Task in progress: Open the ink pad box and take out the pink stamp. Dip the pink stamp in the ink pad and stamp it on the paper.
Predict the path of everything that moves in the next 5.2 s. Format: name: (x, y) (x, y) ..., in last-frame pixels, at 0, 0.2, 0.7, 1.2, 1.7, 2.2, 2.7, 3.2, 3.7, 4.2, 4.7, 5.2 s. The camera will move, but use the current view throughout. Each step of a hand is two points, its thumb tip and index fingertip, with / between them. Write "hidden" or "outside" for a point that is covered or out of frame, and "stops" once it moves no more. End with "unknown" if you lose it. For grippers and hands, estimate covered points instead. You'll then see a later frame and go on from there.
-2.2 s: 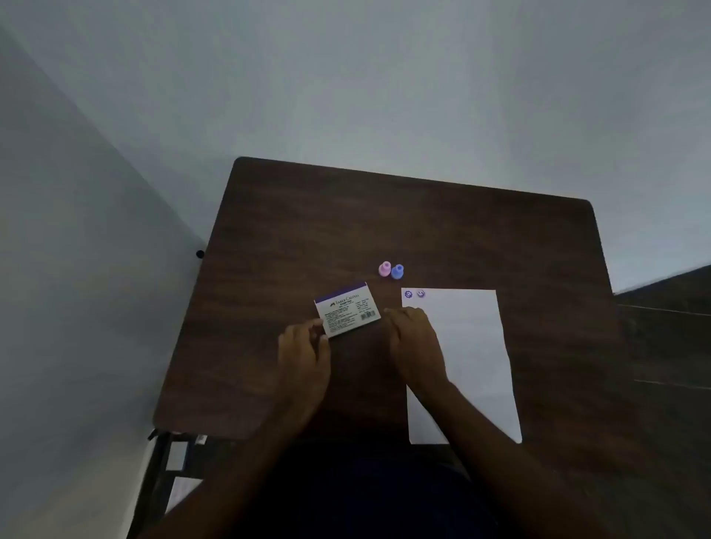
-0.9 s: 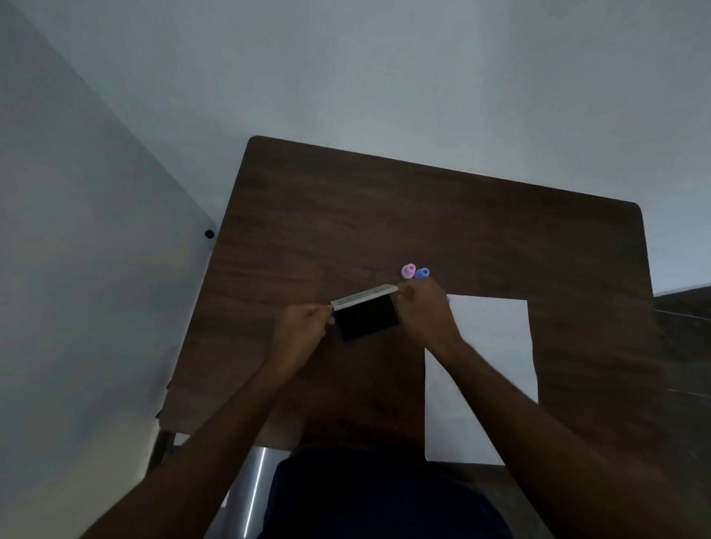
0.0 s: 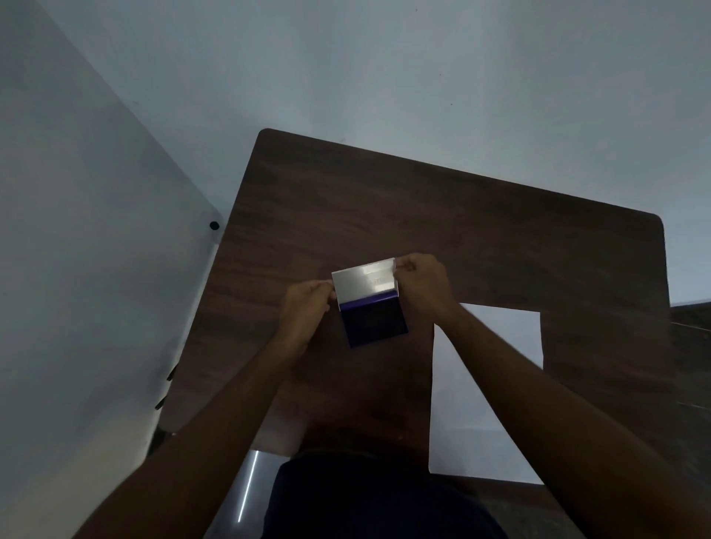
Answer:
pink stamp: hidden hidden hidden (416, 277) (415, 276) (414, 286) (425, 302) (423, 301) (386, 299) (371, 297) (372, 297) (388, 286)
pink stamp cap: hidden hidden hidden hidden hidden (405, 285) (417, 301) (409, 299) (320, 322) (300, 341) stops
left hand: (328, 286)/(341, 288) (329, 280)/(340, 281) (328, 277)/(337, 278) (344, 280)/(355, 274) (351, 286)/(366, 277) (400, 296)/(392, 276) (420, 305)/(412, 288) (412, 305)/(401, 287) (326, 331)/(316, 313) (306, 345)/(299, 335) (310, 350)/(299, 336) (314, 339)/(306, 322)
right hand: (401, 268)/(396, 267) (388, 269)/(388, 271) (380, 271)/(382, 272) (412, 282)/(414, 270) (413, 285)/(414, 274) (413, 291)/(415, 275) (427, 303)/(426, 292) (425, 303)/(427, 288) (394, 305)/(389, 290) (382, 304)/(374, 289) (382, 303)/(373, 288) (396, 293)/(385, 275)

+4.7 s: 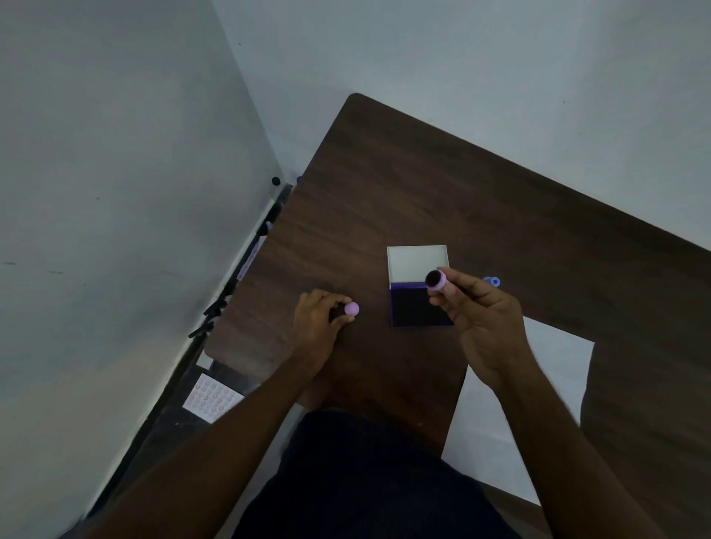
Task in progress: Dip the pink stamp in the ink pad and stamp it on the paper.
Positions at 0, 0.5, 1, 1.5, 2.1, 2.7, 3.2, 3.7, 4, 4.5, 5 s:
pink stamp: (438, 280) (459, 273) (472, 273) (480, 287) (491, 299) (492, 303) (456, 295) (427, 308) (421, 310) (418, 307) (416, 307)
left hand: (353, 319)/(345, 302) (363, 308)/(358, 290) (480, 300)/(461, 248) (476, 304)/(457, 261) (506, 313)/(467, 272) (505, 308)/(466, 273) (469, 303)/(441, 266) (409, 336)/(399, 287) (411, 335)/(396, 285) (407, 330)/(397, 284) (408, 329)/(398, 284)
right hand: (447, 288)/(441, 272) (467, 281)/(458, 261) (482, 279)/(466, 256) (490, 286)/(467, 261) (498, 302)/(456, 275) (494, 298)/(463, 277) (468, 290)/(445, 281) (424, 317)/(428, 316) (421, 329)/(419, 307) (418, 322)/(419, 304) (412, 326)/(415, 306)

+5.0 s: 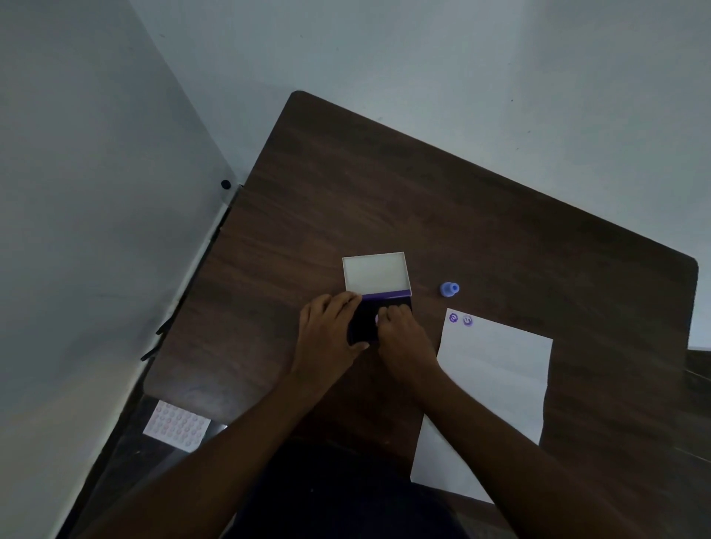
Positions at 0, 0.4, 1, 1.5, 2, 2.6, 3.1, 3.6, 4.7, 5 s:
pink stamp: (377, 320) (376, 319) (378, 319) hidden hidden (435, 335) (517, 372) (543, 368) (485, 329) (485, 328)
left hand: (369, 345)/(355, 298) (368, 347)/(354, 299) (368, 348)/(355, 301) (367, 347)/(355, 299) (368, 348)/(357, 299) (443, 367)/(431, 325) (515, 375)/(456, 338) (554, 387)/(542, 349) (465, 339)/(455, 318) (465, 344)/(450, 322)
right hand: (374, 340)/(376, 318) (373, 341)/(376, 317) (376, 335)/(378, 315) (373, 343)/(375, 322) (373, 347)/(375, 322) (447, 344)/(424, 326) (545, 392)/(492, 349) (559, 378)/(522, 355) (484, 327)/(483, 332) (483, 326)/(483, 330)

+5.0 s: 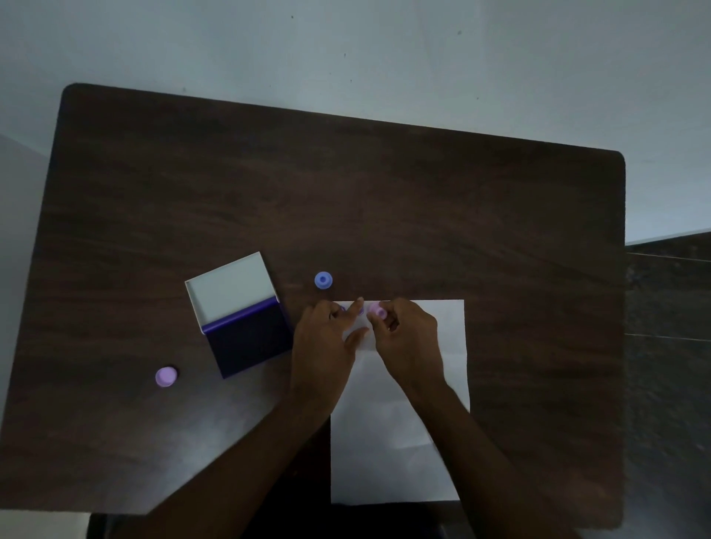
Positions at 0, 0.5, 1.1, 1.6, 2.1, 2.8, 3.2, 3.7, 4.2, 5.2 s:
pink stamp: (378, 311) (370, 308) (367, 309) (367, 308) (368, 308) (397, 341) (369, 352) (289, 366) (213, 378) (185, 400)
pink stamp cap: (166, 377) (166, 377) (166, 377) (166, 377) (166, 377) (166, 377) (166, 377) (166, 377) (166, 377) (148, 392)
left hand: (363, 334)/(344, 313) (357, 328)/(342, 310) (358, 345)/(345, 313) (358, 347)/(345, 313) (363, 333)/(356, 302) (372, 327)/(357, 295) (334, 362)/(325, 330) (263, 386)/(252, 359) (153, 394)/(134, 375) (128, 417)/(131, 385)
right hand: (373, 312)/(378, 313) (361, 330)/(371, 313) (352, 334)/(364, 310) (355, 328)/(364, 310) (355, 328)/(365, 311) (402, 337)/(390, 338) (377, 351)/(360, 345) (307, 364)/(289, 357) (230, 377)/(220, 367) (205, 399)/(191, 387)

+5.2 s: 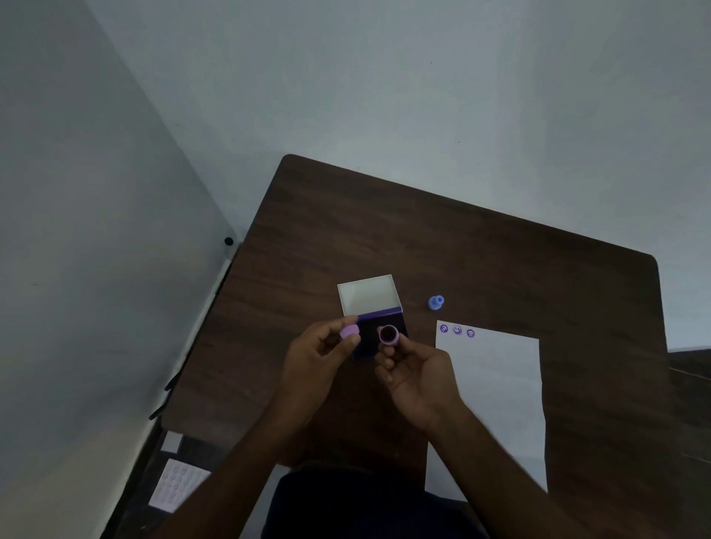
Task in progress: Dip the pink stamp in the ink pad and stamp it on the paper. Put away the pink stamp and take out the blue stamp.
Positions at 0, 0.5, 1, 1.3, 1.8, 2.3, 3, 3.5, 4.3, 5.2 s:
pink stamp: (389, 335) (387, 334) (387, 332) (389, 335) (433, 302) (422, 289) stops
pink stamp cap: (350, 332) (375, 334) (379, 332) (383, 335) (425, 302) hidden hidden hidden hidden hidden
blue stamp: (435, 302) (435, 302) (435, 302) (435, 302) (435, 302) (435, 301) (435, 300) (435, 297) (441, 311) (403, 312)
blue stamp cap: hidden hidden hidden hidden hidden hidden hidden (426, 297) (428, 311) (311, 343)
left hand: (354, 337)/(353, 320) (378, 346)/(371, 312) (385, 335)/(375, 328) (385, 336)/(376, 340) (409, 337)/(397, 311) (396, 328)/(398, 308) (400, 333)/(404, 313) (411, 319)/(403, 300) (430, 324)/(414, 303) (317, 352)/(310, 335)
right hand: (394, 341)/(378, 335) (397, 336)/(381, 330) (390, 328)/(378, 330) (385, 333)/(381, 342) (431, 298)/(433, 302) (419, 283)/(427, 291) (429, 302)/(437, 299) (437, 299)/(437, 292) (452, 312)/(431, 306) (413, 314)/(397, 308)

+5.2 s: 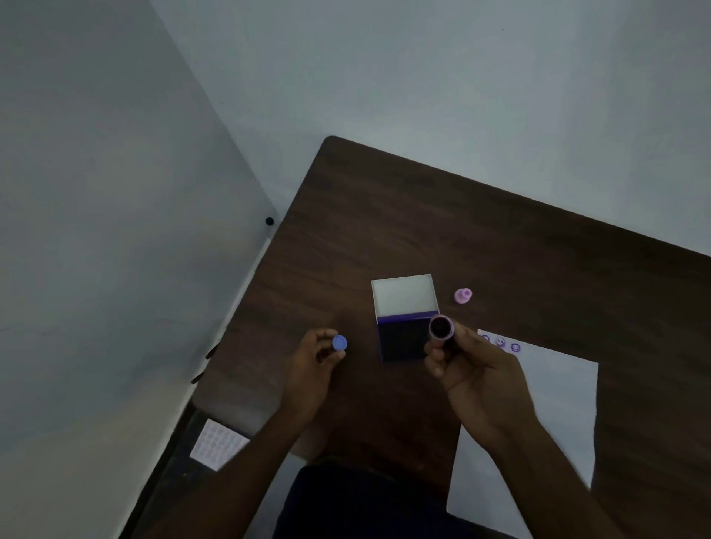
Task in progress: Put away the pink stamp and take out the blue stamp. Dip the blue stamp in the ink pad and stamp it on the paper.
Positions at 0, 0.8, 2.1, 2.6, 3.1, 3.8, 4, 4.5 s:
blue stamp: (441, 328) (446, 328) (480, 335) (422, 337) (412, 336) hidden hidden hidden
left hand: (344, 352)/(338, 334) (386, 344)/(374, 313) (485, 352)/(463, 305) (405, 362)/(396, 329) (404, 347)/(401, 324) (400, 347)/(404, 332) (399, 344)/(402, 332) (405, 362)/(392, 316)
right hand: (452, 331)/(434, 323) (452, 332)/(427, 320) (487, 343)/(457, 319) (422, 352)/(423, 345) (422, 340)/(421, 340) (405, 358)/(405, 335) stops

